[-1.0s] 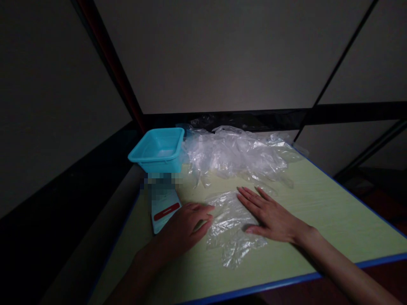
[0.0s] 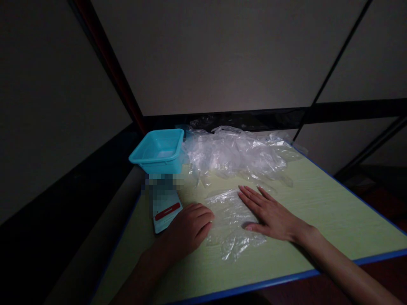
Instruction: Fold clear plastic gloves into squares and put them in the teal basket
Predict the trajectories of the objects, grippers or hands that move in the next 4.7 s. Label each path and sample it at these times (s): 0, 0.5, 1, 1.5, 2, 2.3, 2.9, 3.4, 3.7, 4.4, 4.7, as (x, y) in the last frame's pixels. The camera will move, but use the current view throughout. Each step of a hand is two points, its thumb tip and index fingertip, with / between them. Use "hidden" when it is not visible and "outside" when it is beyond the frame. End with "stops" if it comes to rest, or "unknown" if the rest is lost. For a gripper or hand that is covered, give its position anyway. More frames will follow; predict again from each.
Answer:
clear plastic glove: (233, 221) (241, 220) (238, 215) (235, 223) (231, 221) (231, 220) (231, 217) (229, 212) (227, 208) (227, 203) (227, 201)
left hand: (212, 223)/(217, 225) (253, 215)/(240, 190) (246, 220)/(233, 192) (217, 206)/(211, 177) (207, 206)/(204, 187) (209, 209)/(207, 190) (210, 210)/(209, 192) (207, 210)/(208, 194) (206, 209)/(208, 196) (210, 211)/(203, 183) (214, 213)/(209, 181)
right hand: (246, 232)/(238, 194) (244, 231)/(237, 193) (244, 232)/(237, 195) (267, 240)/(252, 219) (270, 250)/(263, 251) (270, 248)/(258, 247) (264, 231)/(253, 226) (257, 218)/(249, 218) (258, 217)/(249, 217) (248, 198)/(245, 187) (248, 197)/(246, 186)

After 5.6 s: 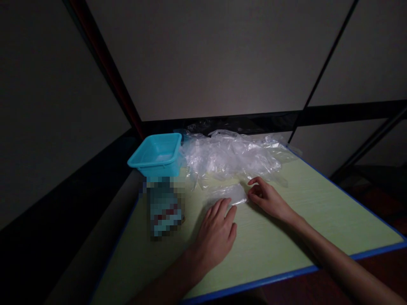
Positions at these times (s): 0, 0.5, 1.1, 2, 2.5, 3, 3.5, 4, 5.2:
clear plastic glove: (228, 197) (223, 210) (221, 205) (219, 204) (220, 206) (221, 207) (220, 207) (220, 209) (228, 216)
left hand: (232, 224)/(239, 210) (220, 220)/(227, 211) (238, 246)/(244, 217) (245, 250)/(246, 218) (238, 256)/(241, 220) (235, 262)/(245, 228) (235, 260)/(244, 229) (244, 215)/(243, 197) (248, 224)/(238, 191)
right hand: (250, 197)/(250, 187) (253, 237)/(245, 234) (251, 231)/(243, 216) (251, 231)/(242, 212) (251, 230)/(243, 212) (251, 229)/(243, 213) (252, 228)/(243, 213) (253, 228)/(242, 212) (256, 231)/(245, 214)

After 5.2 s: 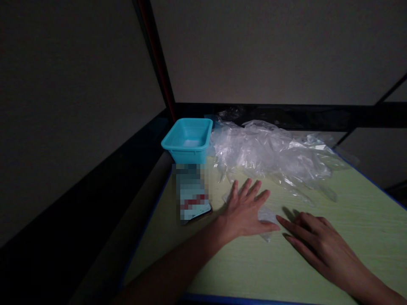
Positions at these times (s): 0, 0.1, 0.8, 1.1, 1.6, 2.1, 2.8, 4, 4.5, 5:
left hand: (281, 231)/(269, 192) (281, 230)/(267, 190) (266, 217)/(260, 192) unknown
right hand: (289, 240)/(277, 219) (288, 240)/(277, 219) (289, 241)/(277, 219) (289, 240)/(277, 218) (290, 239)/(278, 217) (290, 239)/(278, 216) (293, 250)/(285, 251) (280, 240)/(266, 231) (278, 242)/(266, 233) (276, 227)/(270, 229)

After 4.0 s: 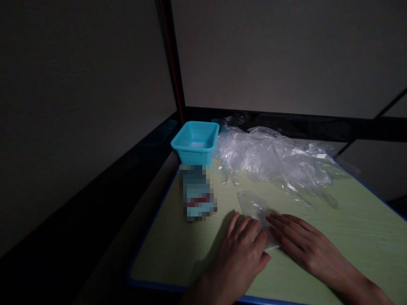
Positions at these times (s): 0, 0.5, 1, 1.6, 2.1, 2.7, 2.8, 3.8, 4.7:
left hand: (272, 258)/(267, 241) (275, 273)/(272, 238) (255, 236)/(261, 241) (254, 212)/(259, 216) (251, 213)/(255, 195) (251, 211)/(254, 195) (251, 210)/(254, 195) (249, 211)/(254, 196) (269, 224)/(271, 207)
right hand: (284, 241)/(269, 232) (282, 243)/(269, 234) (280, 228)/(273, 231) (273, 211)/(268, 198) (270, 213)/(269, 199) (270, 213)/(269, 200) (270, 213)/(269, 200) (264, 231)/(257, 203) (260, 234)/(254, 202)

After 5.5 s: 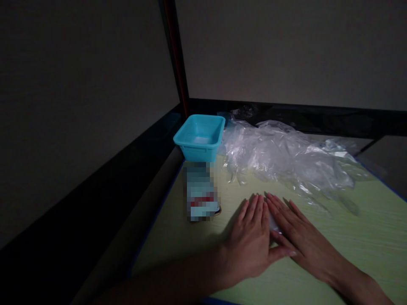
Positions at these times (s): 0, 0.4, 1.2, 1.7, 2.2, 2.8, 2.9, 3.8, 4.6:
left hand: (298, 253)/(270, 203) (300, 259)/(269, 204) (297, 254)/(275, 205) (298, 255)/(273, 205) (299, 259)/(273, 207) (294, 251)/(271, 205) (294, 252)/(271, 206) (300, 267)/(284, 222) (284, 239)/(272, 203)
right hand: (269, 235)/(265, 202) (269, 233)/(265, 204) (267, 236)/(267, 203) (270, 235)/(267, 202) (275, 232)/(270, 200) (280, 227)/(271, 199) (282, 226)/(272, 198) (282, 223)/(273, 197) (290, 224)/(277, 210)

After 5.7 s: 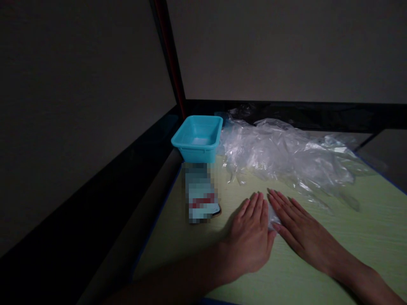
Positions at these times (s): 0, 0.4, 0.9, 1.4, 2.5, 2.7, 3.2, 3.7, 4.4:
clear plastic glove: (272, 216) (275, 221) (271, 215) (277, 219) (278, 217) (276, 217) (274, 216) (279, 210) (281, 214)
right hand: (273, 226)/(269, 198) (285, 217)/(280, 190) (283, 217)/(275, 193) (289, 213)/(281, 191) (293, 218)/(286, 206) (290, 232)/(282, 226) (288, 235)/(273, 229) (283, 211)/(280, 200) (284, 204)/(284, 186)

